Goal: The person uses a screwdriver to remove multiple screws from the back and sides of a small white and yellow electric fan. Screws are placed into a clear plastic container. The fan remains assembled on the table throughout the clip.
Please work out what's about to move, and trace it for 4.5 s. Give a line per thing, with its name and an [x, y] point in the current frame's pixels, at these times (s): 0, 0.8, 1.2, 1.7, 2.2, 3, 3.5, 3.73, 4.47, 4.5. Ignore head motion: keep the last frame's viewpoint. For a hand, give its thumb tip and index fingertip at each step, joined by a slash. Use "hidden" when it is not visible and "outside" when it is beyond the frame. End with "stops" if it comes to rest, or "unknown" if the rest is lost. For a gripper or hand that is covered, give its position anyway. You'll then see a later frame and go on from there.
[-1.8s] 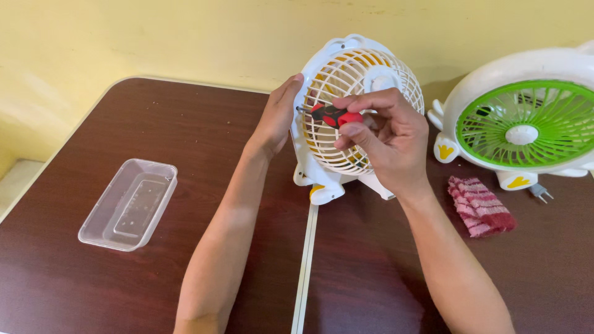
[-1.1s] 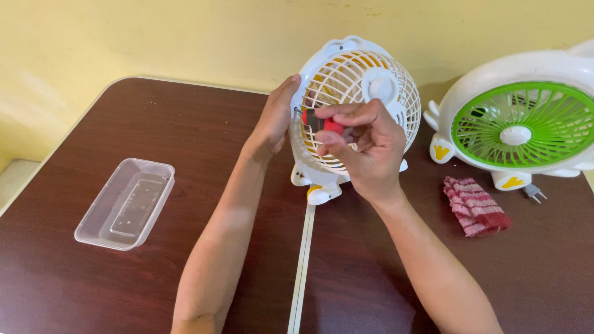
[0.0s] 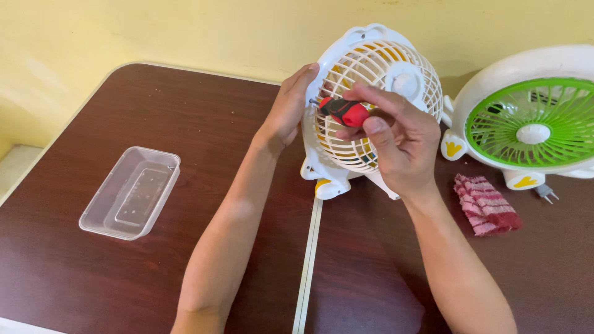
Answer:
red and black screwdriver: [339, 109] [346, 107] stops
right hand: [367, 121]/[360, 93] [367, 115]/[370, 100] [376, 107]/[374, 96] [376, 109]/[376, 95] [366, 114]/[385, 100] [360, 120]/[385, 89] [363, 115]/[392, 115] [362, 117]/[388, 106] [371, 116]/[372, 94] [373, 116]/[370, 94]

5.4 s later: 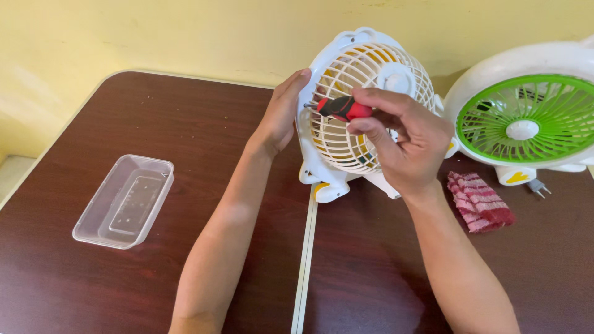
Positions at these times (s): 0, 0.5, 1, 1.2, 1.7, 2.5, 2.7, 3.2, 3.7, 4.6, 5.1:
white and yellow electric fan: [364, 111] [362, 111] [380, 116] [385, 118] [390, 117] [377, 110] [381, 112] [368, 129] [383, 142] [386, 146] [388, 147]
red and black screwdriver: [339, 109] [397, 117] [394, 120] [399, 126] [403, 130] [407, 132] [385, 160] [97, 157] [93, 160] [89, 164] [85, 162]
left hand: [305, 72]/[323, 75] [305, 72]/[323, 75] [324, 84]/[342, 73] [333, 92]/[350, 77] [347, 102]/[356, 82] [352, 90]/[351, 67] [351, 88]/[350, 62] [362, 92]/[364, 60] [381, 96]/[379, 85] stops
right hand: [356, 118]/[363, 97] [460, 117]/[460, 88] [356, 118]/[377, 96] [364, 130]/[382, 108] [386, 146]/[387, 107] [380, 120]/[394, 122] [384, 129]/[389, 136] [82, 171]/[102, 141] [78, 180]/[92, 157] [73, 179]/[89, 157] [69, 176]/[84, 156]

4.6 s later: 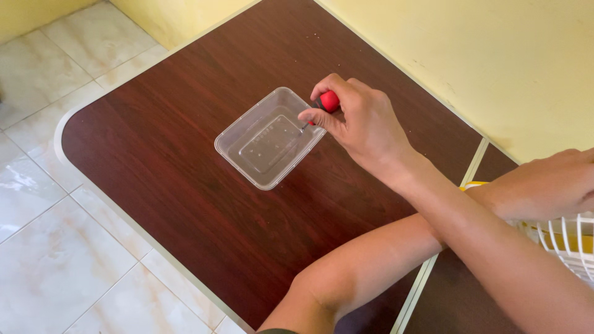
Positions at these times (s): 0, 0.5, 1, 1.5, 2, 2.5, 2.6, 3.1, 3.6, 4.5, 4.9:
white and yellow electric fan: [561, 237] [559, 237] [556, 237] outside outside [542, 174] [534, 172] [525, 176] [524, 176] [511, 185] [507, 187]
red and black screwdriver: [320, 108] [323, 106] [342, 105] [530, 133] outside outside outside outside outside outside outside
small metal screw: [301, 131] [300, 132] [303, 129] [379, 129] [516, 167] [531, 215] [513, 222] [483, 250] [500, 283] [512, 276] [506, 290]
left hand: outside outside [592, 191]/outside [587, 165]/outside outside [535, 100]/[514, 121] [523, 99]/[504, 122] [513, 104]/[503, 121] [515, 99]/[508, 114] [522, 109]/[502, 127] [513, 108]/[487, 136]
right hand: [300, 115]/[321, 100] [304, 112]/[323, 98] [325, 105]/[342, 92] [568, 129]/[557, 115] outside outside outside outside outside outside outside

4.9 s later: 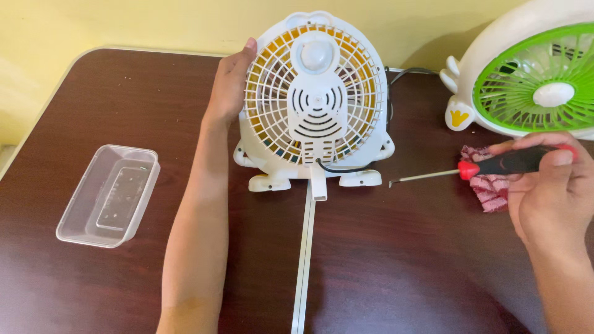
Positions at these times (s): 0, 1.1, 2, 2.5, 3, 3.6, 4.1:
white and yellow electric fan: [315, 102] [330, 100] [351, 104] [351, 103] [351, 103] [353, 100] [346, 82]
red and black screwdriver: [492, 166] [447, 192] [373, 211] [374, 210] [365, 214] [325, 197] [327, 188]
small metal screw: [390, 184] [348, 203] [310, 193] [310, 194] [309, 194] [304, 192] [301, 174]
left hand: [250, 41]/[267, 74] [266, 42]/[283, 70] [290, 52]/[304, 76] [291, 53]/[301, 83] [290, 53]/[303, 77] [292, 52]/[304, 77] [281, 36]/[297, 43]
right hand: [566, 149]/[524, 153] [507, 188]/[476, 176] [381, 228]/[393, 205] [386, 226]/[395, 203] [367, 233]/[379, 207] [315, 218]/[320, 192] [316, 205]/[314, 179]

